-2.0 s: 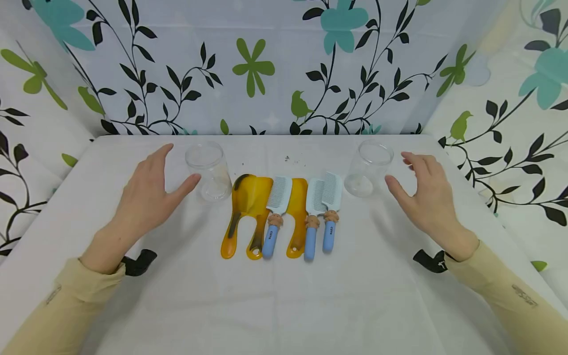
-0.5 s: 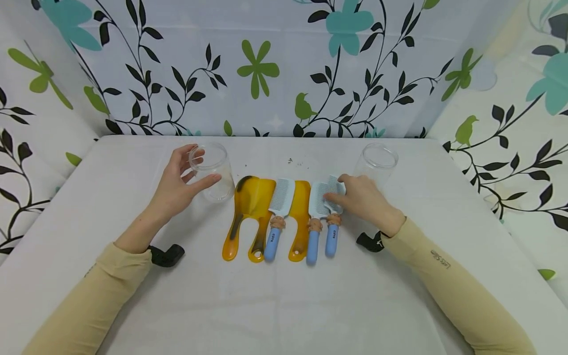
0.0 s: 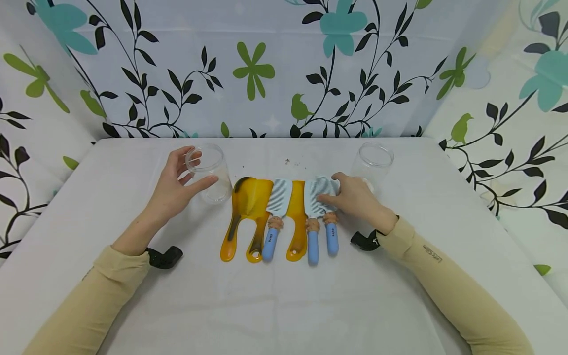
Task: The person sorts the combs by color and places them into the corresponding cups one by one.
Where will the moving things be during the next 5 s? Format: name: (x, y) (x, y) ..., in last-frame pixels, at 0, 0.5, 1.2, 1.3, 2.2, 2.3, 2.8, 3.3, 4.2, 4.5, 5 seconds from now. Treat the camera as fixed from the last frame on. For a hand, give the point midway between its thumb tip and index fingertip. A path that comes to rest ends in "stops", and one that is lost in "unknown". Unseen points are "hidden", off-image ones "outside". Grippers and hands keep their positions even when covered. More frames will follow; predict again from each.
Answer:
light blue comb with bear handle: (329, 214) (329, 212) (329, 209) (329, 208) (328, 186) (324, 182) (288, 166) (269, 152) (252, 122) (245, 128) (233, 136)
right hand: (321, 188) (320, 192) (319, 189) (320, 187) (323, 164) (320, 161) (289, 145) (272, 135) (260, 114) (250, 123) (237, 139)

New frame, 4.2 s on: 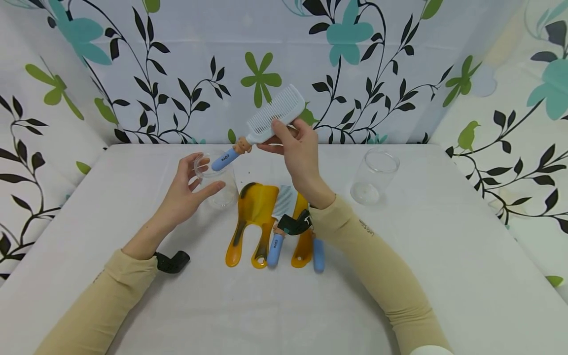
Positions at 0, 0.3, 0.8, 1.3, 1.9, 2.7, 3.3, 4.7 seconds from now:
light blue comb with bear handle: (260, 129) (253, 135) (242, 143) (225, 150) (223, 165) stops
right hand: (267, 121) (257, 130) (244, 146) (238, 150) (236, 155) (232, 161) (265, 172) (310, 196)

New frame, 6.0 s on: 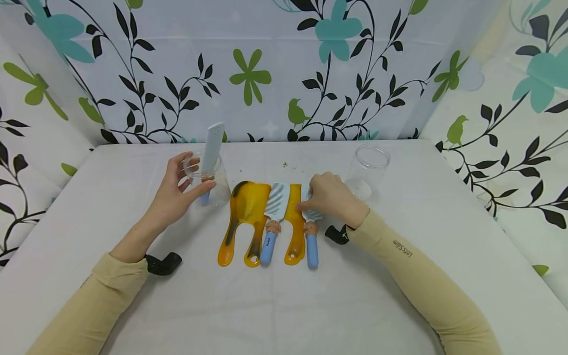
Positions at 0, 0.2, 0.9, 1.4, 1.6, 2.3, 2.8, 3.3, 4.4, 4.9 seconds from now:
light blue comb with bear handle: (311, 226) (311, 225) (323, 224) (328, 221) (325, 218) (312, 199) (305, 184) (278, 172) (249, 123) (237, 132)
right hand: (300, 207) (302, 207) (308, 198) (313, 196) (313, 193) (306, 172) (304, 161) (279, 148) (259, 114) (246, 127)

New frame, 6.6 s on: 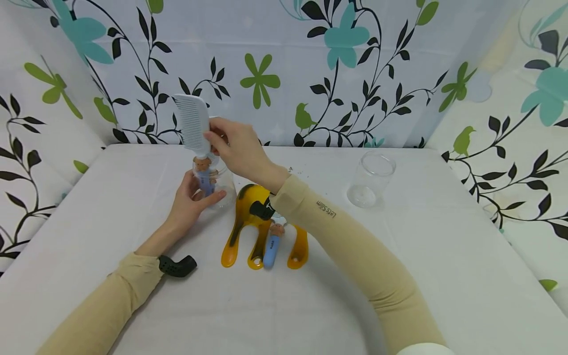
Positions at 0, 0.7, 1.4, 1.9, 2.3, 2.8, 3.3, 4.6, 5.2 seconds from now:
light blue comb with bear handle: (200, 149) (210, 168) stops
left hand: (210, 178) (210, 178) (211, 178) (210, 177) (210, 177) (211, 178) (210, 177) (187, 160) (287, 190)
right hand: (201, 135) (208, 152) (244, 167) (303, 163) (349, 155) (371, 151) (367, 162) (362, 174) (361, 174)

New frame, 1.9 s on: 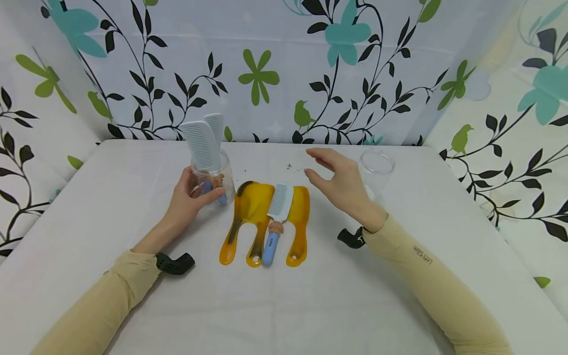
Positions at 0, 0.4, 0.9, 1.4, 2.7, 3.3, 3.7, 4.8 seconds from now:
left hand: (208, 176) (208, 176) (209, 176) (208, 175) (185, 160) (287, 190) (293, 220) (301, 212)
right hand: (303, 162) (349, 155) (371, 151) (367, 161) (361, 173) stops

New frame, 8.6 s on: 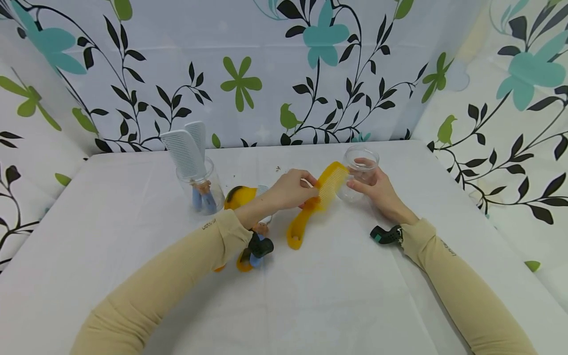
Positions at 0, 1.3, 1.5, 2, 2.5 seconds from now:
amber yellow comb: (314, 202) (333, 128) (332, 120) (341, 120) (344, 148)
left hand: (313, 191) (321, 130) (320, 123) (328, 126) (333, 141)

